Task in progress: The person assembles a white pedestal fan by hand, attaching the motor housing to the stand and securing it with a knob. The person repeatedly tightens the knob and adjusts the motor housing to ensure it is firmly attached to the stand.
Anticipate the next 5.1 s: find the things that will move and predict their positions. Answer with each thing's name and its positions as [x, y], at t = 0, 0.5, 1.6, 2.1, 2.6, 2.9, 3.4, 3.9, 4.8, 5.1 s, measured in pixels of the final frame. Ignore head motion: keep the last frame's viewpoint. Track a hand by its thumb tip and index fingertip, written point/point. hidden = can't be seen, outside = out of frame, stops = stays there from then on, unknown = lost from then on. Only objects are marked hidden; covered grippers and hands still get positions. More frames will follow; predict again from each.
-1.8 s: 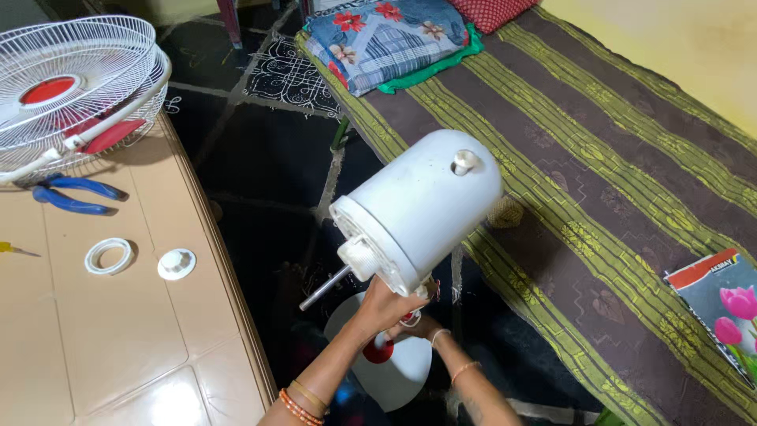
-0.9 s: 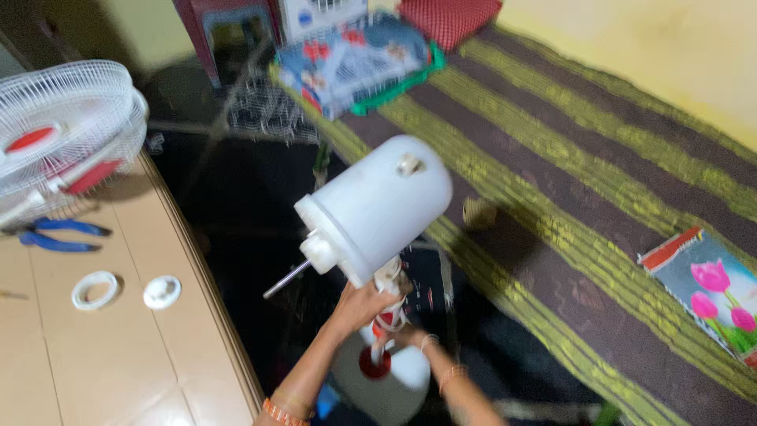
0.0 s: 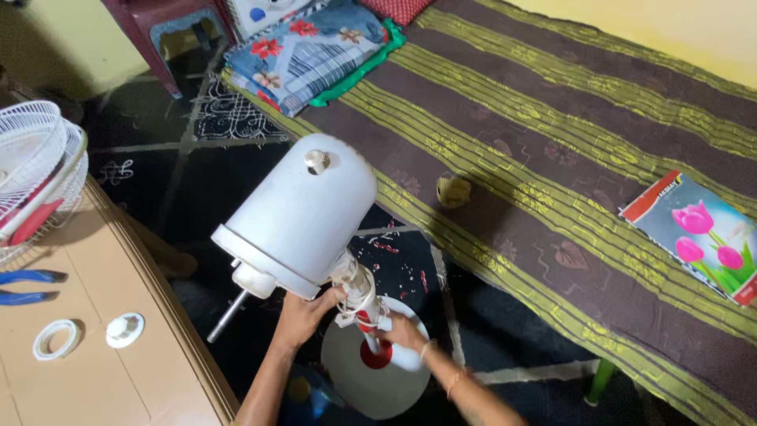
white pedestal fan (motor housing on stand): [297, 219] [293, 227] [331, 229] [339, 223] [358, 234] [362, 232] [375, 236] [364, 221] [351, 213] [350, 208]
left hand: [345, 291]/[342, 268] [349, 297]/[343, 275] [356, 308]/[356, 296] [355, 316]/[347, 303] [368, 318]/[367, 310] [379, 326]/[371, 304] [379, 320]/[378, 308] [374, 304]/[368, 288] [365, 296]/[363, 281] [364, 293]/[363, 278]
right hand: [368, 330]/[369, 308] [351, 329]/[365, 305] [369, 334]/[370, 313] [350, 324]/[372, 308] [378, 318]/[375, 300] [363, 323]/[375, 306] [369, 331]/[375, 314] [352, 343]/[365, 336] [365, 326]/[387, 306] [369, 331]/[372, 315]

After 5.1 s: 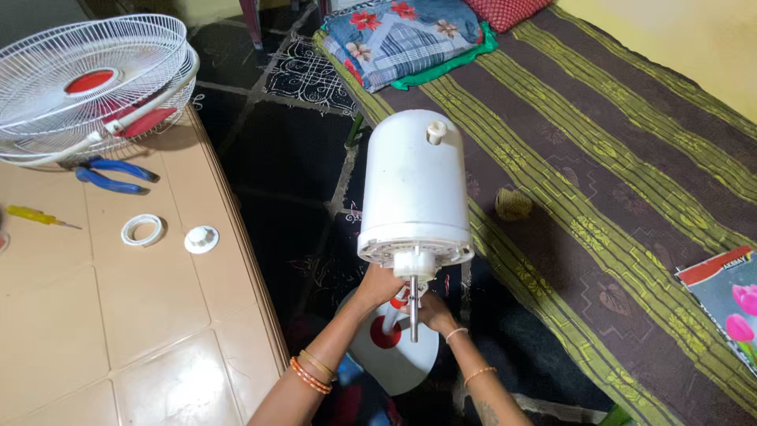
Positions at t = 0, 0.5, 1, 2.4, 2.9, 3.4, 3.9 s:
white pedestal fan (motor housing on stand): [415, 193] [425, 192] [436, 190] [432, 200] [441, 189] [429, 159] [408, 160]
left hand: [415, 272]/[416, 259] [409, 262]/[418, 247] [412, 258]/[421, 248] [438, 265]/[417, 220] [427, 261]/[432, 232] [445, 228]/[387, 189] [400, 254]/[392, 209]
right hand: [399, 311]/[403, 299] [391, 311]/[406, 282] [388, 304]/[411, 297] [392, 260]/[407, 239] [417, 277]/[405, 243] [396, 249]/[429, 227] [391, 265]/[408, 227]

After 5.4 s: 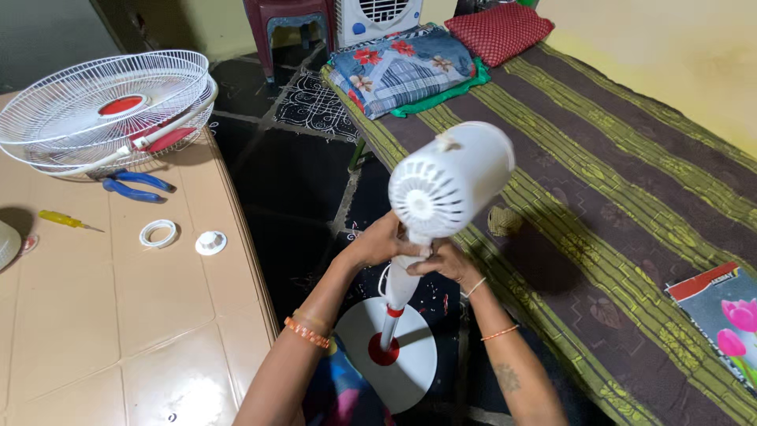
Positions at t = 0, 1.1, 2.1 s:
white pedestal fan (motor housing on stand): [450, 182] [408, 168] [431, 216]
left hand: [426, 256]/[428, 217] [414, 255]/[397, 222] [427, 237]/[412, 222]
right hand: [411, 272]/[406, 237] [401, 263]/[404, 233] [390, 312]/[401, 302]

